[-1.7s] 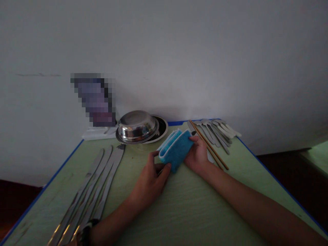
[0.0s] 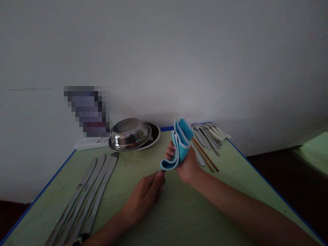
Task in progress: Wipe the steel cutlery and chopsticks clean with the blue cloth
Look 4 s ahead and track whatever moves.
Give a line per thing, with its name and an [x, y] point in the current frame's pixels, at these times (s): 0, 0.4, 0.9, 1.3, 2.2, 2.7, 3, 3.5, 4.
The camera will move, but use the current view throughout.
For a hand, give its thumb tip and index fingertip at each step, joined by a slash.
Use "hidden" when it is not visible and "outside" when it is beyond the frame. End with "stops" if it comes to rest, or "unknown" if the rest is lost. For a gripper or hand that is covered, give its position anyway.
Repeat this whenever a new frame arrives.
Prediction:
blue cloth with white trim: [179, 144] [197, 133] [176, 149] [194, 137] [188, 141] [208, 131] [176, 152] [174, 158] [173, 158]
steel table knife: [174, 158] [177, 155] [177, 157] [176, 158] [172, 162] [181, 157] [170, 165] [168, 173] [168, 176]
left hand: [165, 174]/[160, 194] [163, 174]/[159, 195] [165, 173]/[160, 193] [165, 175]/[160, 195] [167, 180]/[166, 192] [163, 174]/[170, 187] [164, 176]/[167, 190] [170, 185]/[164, 199] [171, 187]/[165, 204]
right hand: [175, 139]/[180, 145] [192, 125]/[195, 131] [174, 139]/[176, 146] [188, 130]/[191, 134] [182, 134]/[183, 138] [201, 117]/[200, 123] [174, 140]/[176, 148] [167, 152]/[169, 154] [166, 153]/[167, 154]

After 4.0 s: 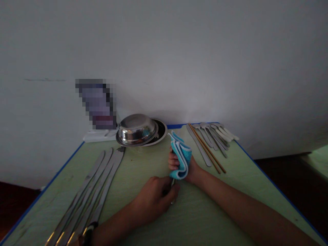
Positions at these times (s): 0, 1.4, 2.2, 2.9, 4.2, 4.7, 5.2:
blue cloth with white trim: [181, 156] [181, 157] [180, 156] [182, 152] hidden [212, 132] [184, 155]
steel table knife: [176, 174] [175, 177] [175, 177] [174, 170] [174, 167] [190, 160] [179, 162]
left hand: [178, 185]/[172, 201] [178, 189]/[170, 201] [177, 190]/[170, 202] [176, 178]/[173, 189] [173, 185]/[174, 193] [179, 193]/[183, 195] [174, 180]/[172, 196]

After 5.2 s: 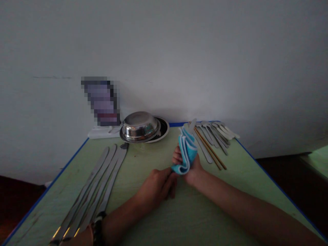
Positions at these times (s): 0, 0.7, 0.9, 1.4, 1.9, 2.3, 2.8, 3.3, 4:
blue cloth with white trim: [187, 151] [203, 134] [212, 129] [201, 138] [202, 135] [191, 113] [190, 128] [169, 138] [190, 133]
steel table knife: [181, 157] [191, 157] [194, 152] [187, 160] [185, 156] [180, 139] [176, 150] [168, 157] [175, 151]
left hand: [177, 175]/[174, 190] [180, 195]/[168, 204] [177, 185]/[170, 194] [182, 187]/[179, 186] [180, 179]/[179, 181] [171, 163]/[175, 171] [170, 163]/[170, 177] [167, 157]/[167, 171] [169, 161]/[172, 172]
right hand: [182, 145]/[185, 149] [199, 128]/[202, 131] [208, 122]/[210, 126] [198, 127]/[198, 134] [198, 122]/[198, 130] [193, 101]/[190, 106] [191, 113]/[187, 122] [171, 127]/[168, 131] [195, 116]/[190, 122]

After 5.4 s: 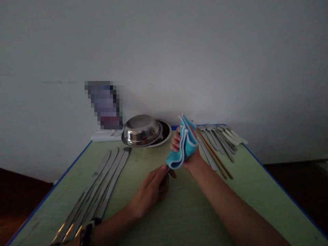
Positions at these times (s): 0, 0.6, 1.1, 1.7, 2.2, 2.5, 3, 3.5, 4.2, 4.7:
blue cloth with white trim: [183, 143] [196, 139] [196, 137] [195, 137] [194, 138] [194, 138] [194, 138] [181, 149] [193, 141] [191, 141]
left hand: [168, 165]/[174, 177] [171, 171]/[170, 189] [171, 170]/[167, 189] [170, 168]/[173, 189] [171, 170]/[173, 187] [171, 170]/[171, 189] [172, 170]/[170, 189] [171, 168]/[169, 185] [172, 172]/[167, 192] [172, 169]/[168, 189]
right hand: [184, 124]/[182, 132] [194, 119]/[192, 125] [198, 118]/[193, 122] [193, 119]/[190, 126] [194, 120]/[190, 126] [194, 122]/[190, 126] [193, 121]/[190, 126] [186, 126]/[180, 138] [198, 122]/[192, 131] [198, 118]/[191, 131]

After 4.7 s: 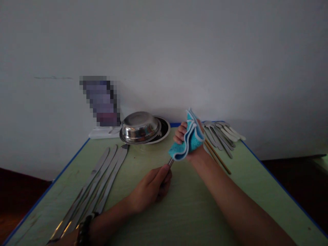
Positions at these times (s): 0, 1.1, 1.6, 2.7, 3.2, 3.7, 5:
blue cloth with white trim: [189, 137] [178, 147] [197, 132] [164, 144] [196, 130] [219, 123] [170, 145]
steel table knife: [174, 158] hidden [179, 154] [166, 160] [182, 151] [193, 146] [177, 140]
left hand: [170, 165]/[166, 185] [168, 167]/[163, 187] [173, 166]/[169, 187] [164, 160]/[164, 175] [174, 171]/[177, 177] [167, 182]/[179, 177] [165, 160]/[162, 177]
right hand: [197, 115]/[190, 127] [184, 123]/[180, 136] [204, 113]/[199, 123] [172, 130]/[165, 133] [200, 118]/[196, 121] [221, 108]/[219, 113] [178, 127]/[170, 137]

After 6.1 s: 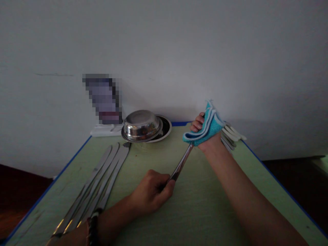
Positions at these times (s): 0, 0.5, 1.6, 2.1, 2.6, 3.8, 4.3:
blue cloth with white trim: [207, 126] [182, 141] [193, 133] [200, 130] hidden [184, 135] [185, 133]
steel table knife: [190, 148] [172, 160] [178, 156] [183, 151] [173, 150] [172, 158] [173, 158]
left hand: [175, 181]/[162, 197] [174, 169]/[175, 181] [173, 165]/[174, 182] [175, 170]/[173, 186] [170, 164]/[169, 179] [171, 168]/[166, 189] [172, 168]/[168, 187]
right hand: [209, 112]/[207, 117] [182, 123]/[180, 132] [198, 115]/[196, 124] [208, 112]/[202, 121] unknown

